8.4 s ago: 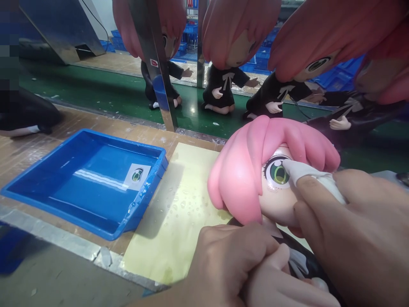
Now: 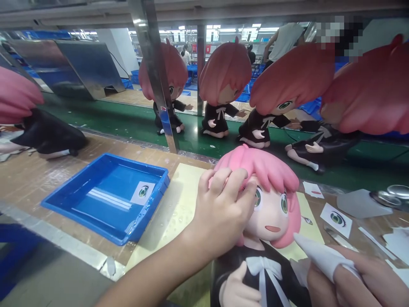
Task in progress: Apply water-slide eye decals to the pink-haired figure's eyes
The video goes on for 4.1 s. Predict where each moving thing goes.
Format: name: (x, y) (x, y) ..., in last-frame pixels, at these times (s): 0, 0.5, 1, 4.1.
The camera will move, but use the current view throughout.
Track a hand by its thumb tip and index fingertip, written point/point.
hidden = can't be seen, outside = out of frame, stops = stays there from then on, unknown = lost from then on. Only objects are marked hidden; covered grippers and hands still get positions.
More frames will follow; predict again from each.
pink-haired figure in black dress: (262, 239) (262, 238) (275, 243) (275, 243)
green eye decal: (257, 198) (275, 194) (306, 187) hidden
eye decal on white backing paper: hidden hidden (373, 169) outside
left hand: (249, 193)/(255, 183) (259, 197)/(260, 200) (343, 181)/(320, 177) (298, 176)/(276, 187)

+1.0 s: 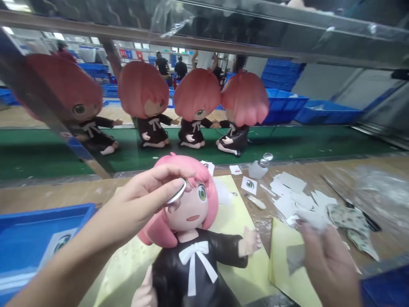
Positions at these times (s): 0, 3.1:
eye decal on white backing paper: (208, 168) (223, 175)
left hand: (190, 182)/(191, 180) (138, 198)/(151, 202)

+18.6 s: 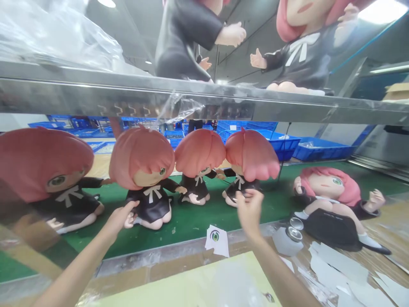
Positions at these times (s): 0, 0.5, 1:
pink-haired figure in black dress: (248, 169) (249, 174) (260, 174)
left hand: (140, 199)/(140, 209) (139, 208)/(139, 214) (129, 216)/(125, 217)
right hand: (239, 191)/(242, 190) (251, 181)/(251, 185) (262, 170)/(256, 173)

